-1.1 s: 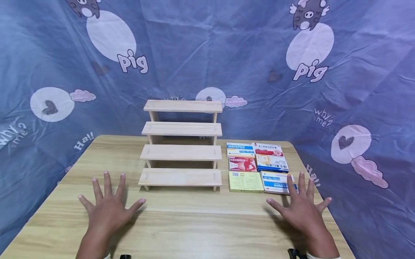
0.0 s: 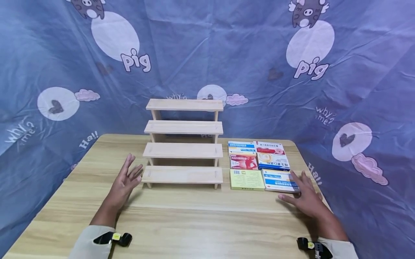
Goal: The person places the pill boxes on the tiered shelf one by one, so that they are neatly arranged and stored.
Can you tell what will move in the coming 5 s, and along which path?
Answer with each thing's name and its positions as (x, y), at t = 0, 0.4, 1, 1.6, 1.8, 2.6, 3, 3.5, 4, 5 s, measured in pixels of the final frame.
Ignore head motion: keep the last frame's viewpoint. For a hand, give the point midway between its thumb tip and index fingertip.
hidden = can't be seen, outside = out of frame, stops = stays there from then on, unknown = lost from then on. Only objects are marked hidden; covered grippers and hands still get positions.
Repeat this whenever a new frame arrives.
white and light-blue pill box: (280, 181) (280, 181) (280, 181) (280, 181) (280, 181) (281, 181) (283, 182) (286, 180) (286, 180) (281, 170)
left hand: (136, 166) (141, 166) (145, 163) stops
right hand: (292, 184) (292, 183) (292, 184) (292, 185) (293, 185) (294, 187) (297, 188) (300, 186) (302, 186) (297, 175)

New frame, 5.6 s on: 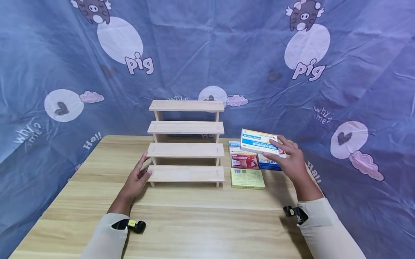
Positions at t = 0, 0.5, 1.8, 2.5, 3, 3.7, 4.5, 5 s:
white and light-blue pill box: (259, 142) (236, 123) (182, 97) (173, 100) stops
right hand: (274, 147) (249, 126) (192, 98) (183, 99) (181, 100) (181, 100) (199, 101) (213, 111)

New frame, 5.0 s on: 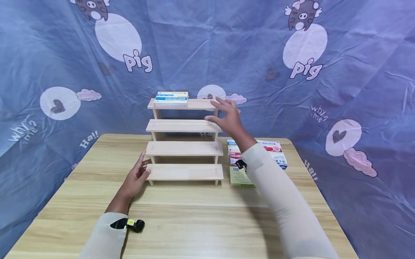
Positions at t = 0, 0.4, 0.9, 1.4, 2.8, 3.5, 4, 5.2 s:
right hand: (212, 109) (229, 115) (244, 123) (256, 133) (285, 151) (285, 159) stops

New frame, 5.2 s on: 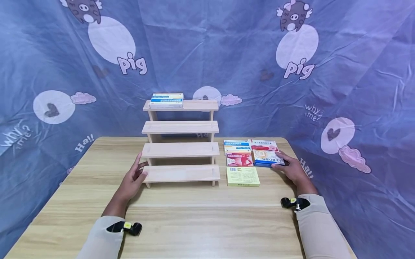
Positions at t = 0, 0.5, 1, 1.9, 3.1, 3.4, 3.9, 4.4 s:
dark-blue and orange pill box: (268, 158) (269, 159) (270, 155) (272, 150) (267, 141) (267, 134) (270, 124) (258, 112)
right hand: (280, 159) (281, 158) (283, 156) (285, 153) (280, 141) (281, 135) (283, 123) (273, 111)

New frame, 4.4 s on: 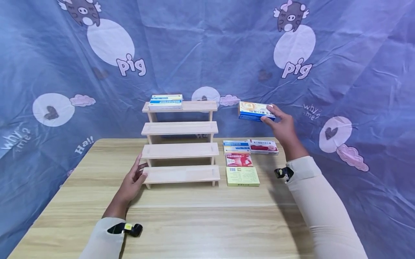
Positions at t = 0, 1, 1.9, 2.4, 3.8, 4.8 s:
dark-blue and orange pill box: (256, 112) (237, 89) (211, 94) (205, 97) (198, 102) (199, 102)
right hand: (271, 110) (251, 87) (223, 92) (215, 95) (208, 98) (215, 96)

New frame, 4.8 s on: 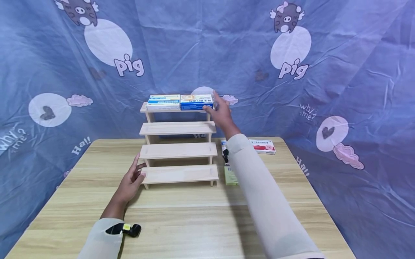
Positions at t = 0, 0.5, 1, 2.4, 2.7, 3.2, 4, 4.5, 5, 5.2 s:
right hand: (213, 96) (223, 102) (230, 110) (267, 132) (271, 136) (271, 142) stops

